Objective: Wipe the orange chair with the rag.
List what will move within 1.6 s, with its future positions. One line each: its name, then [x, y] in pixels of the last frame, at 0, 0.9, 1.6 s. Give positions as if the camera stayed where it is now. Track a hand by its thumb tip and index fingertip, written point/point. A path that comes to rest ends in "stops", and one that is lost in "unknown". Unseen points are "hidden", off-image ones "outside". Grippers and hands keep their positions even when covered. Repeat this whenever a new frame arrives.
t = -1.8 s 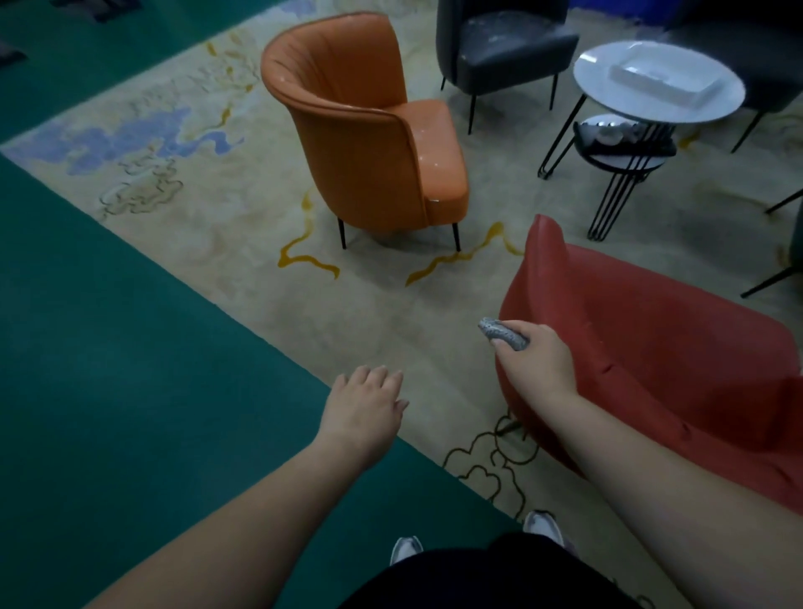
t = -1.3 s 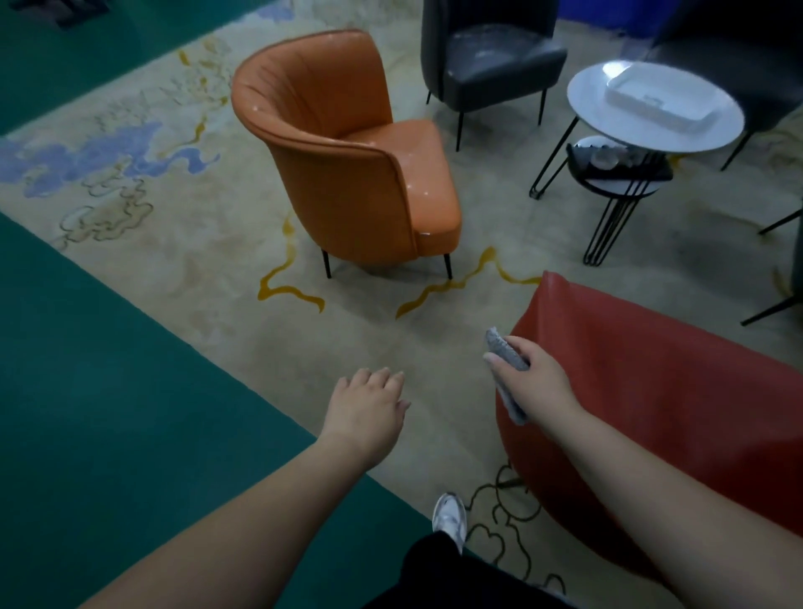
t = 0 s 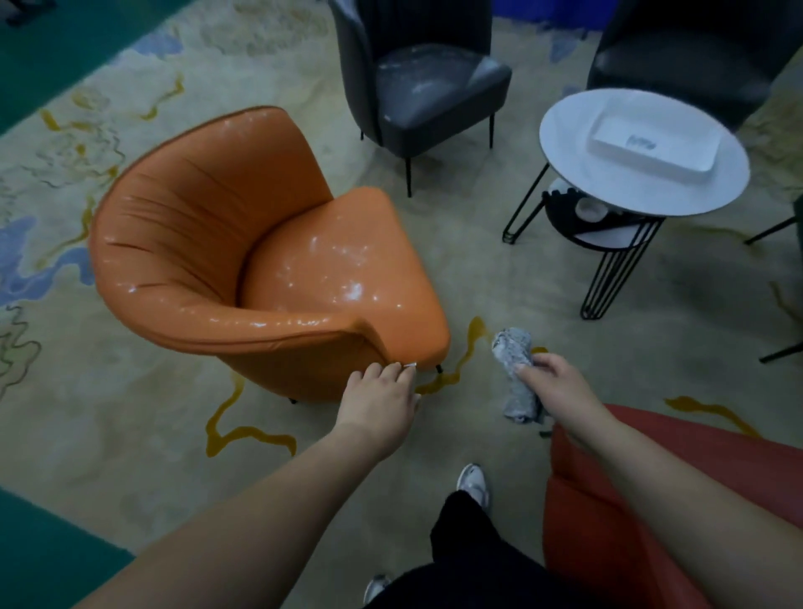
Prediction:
gray rolled rag: [517, 373] [498, 195] [454, 134]
left hand: [417, 387]/[412, 360] [421, 231]/[413, 222] [407, 185]/[388, 186]
right hand: [513, 364]/[518, 358] [490, 183]/[495, 186] [446, 129]/[444, 132]

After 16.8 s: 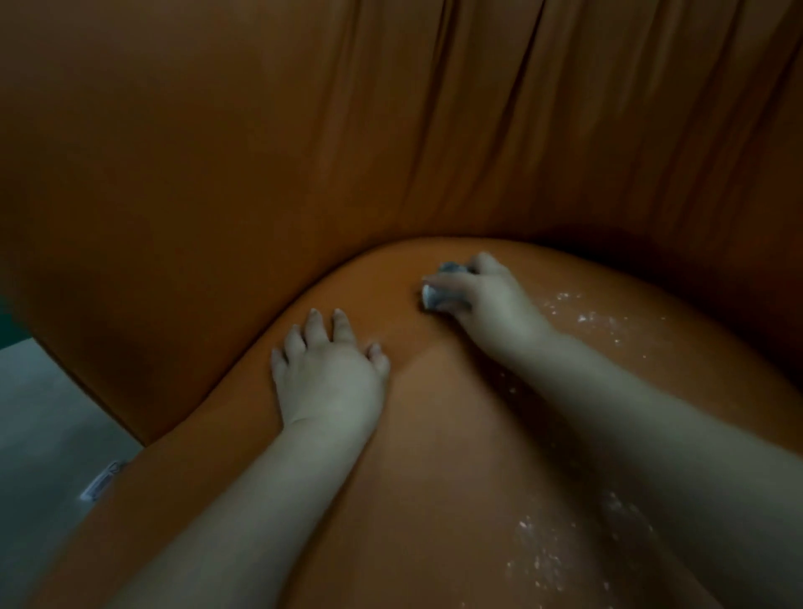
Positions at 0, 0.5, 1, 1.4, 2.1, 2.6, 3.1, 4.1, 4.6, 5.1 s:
gray rolled rag: [442, 289] [518, 256] [500, 238] [487, 244] [553, 342] [507, 397] [542, 412] [538, 535] [542, 507] [539, 558]
left hand: [371, 337]/[329, 304] [445, 329]/[418, 288] [446, 339]/[420, 303] [444, 340]/[418, 305] [434, 331]/[425, 297] [434, 409]/[426, 354] [432, 418]/[428, 365] [429, 474]/[435, 409] [427, 483]/[437, 417] [422, 488]/[437, 420]
right hand: [439, 295]/[431, 274] [508, 265]/[508, 241] [493, 243]/[489, 224] [481, 250]/[474, 231] [547, 358]/[531, 322] [504, 417]/[483, 378] [540, 430]/[517, 387] [533, 571]/[500, 507] [537, 540]/[508, 483] [549, 585]/[502, 502]

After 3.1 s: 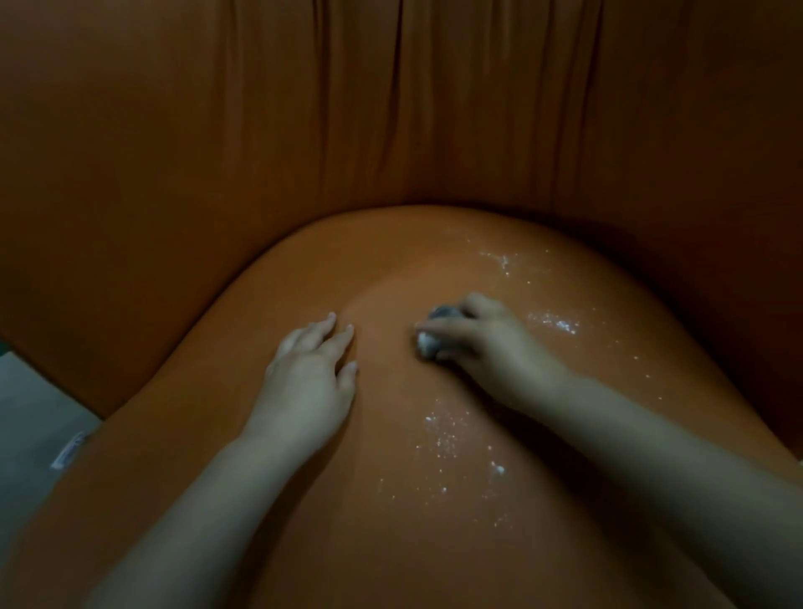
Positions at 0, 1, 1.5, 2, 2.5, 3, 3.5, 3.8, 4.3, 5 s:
gray rolled rag: [439, 334] [432, 420] [436, 401] [425, 430] [459, 441] [416, 443] [443, 460] [409, 429] [499, 454] [535, 438]
left hand: [352, 354]/[348, 314] [351, 396]/[354, 347] [350, 403]/[355, 352] [345, 406]/[354, 353] [344, 412]/[353, 361] [345, 414]/[354, 361] [353, 468]/[348, 382] [349, 482]/[347, 384] [377, 453]/[370, 372] [407, 433]/[399, 362]
right hand: [438, 349]/[418, 318] [430, 447]/[401, 404] [433, 424]/[409, 388] [428, 443]/[399, 398] [462, 468]/[443, 411] [435, 453]/[400, 427] [456, 485]/[432, 461] [420, 451]/[402, 430] [506, 482]/[486, 451] [544, 464]/[524, 428]

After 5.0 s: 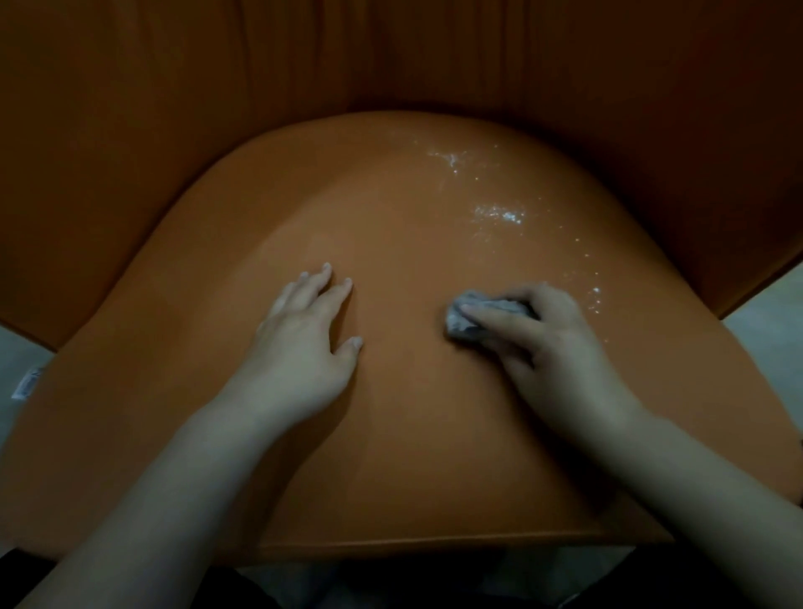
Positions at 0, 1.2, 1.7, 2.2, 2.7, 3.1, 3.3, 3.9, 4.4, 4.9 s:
gray rolled rag: [477, 318] [572, 294] [559, 260] [554, 189] [489, 211] [463, 223] [516, 189] [456, 246] [481, 184] [463, 145]
left hand: [360, 329]/[347, 265] [475, 312]/[458, 249] [485, 296]/[459, 235] [468, 262]/[440, 205] [456, 266]/[430, 211] [453, 268]/[428, 211] [449, 263]/[428, 209] [444, 263]/[423, 209] [387, 197]/[355, 162] [386, 198]/[357, 165]
right hand: [486, 340]/[466, 310] [580, 318]/[562, 281] [570, 276]/[551, 245] [555, 198]/[549, 165] [500, 224]/[481, 191] [473, 238]/[451, 208] [523, 202]/[508, 170] [467, 265]/[442, 236] [499, 195]/[476, 161] [471, 156]/[457, 126]

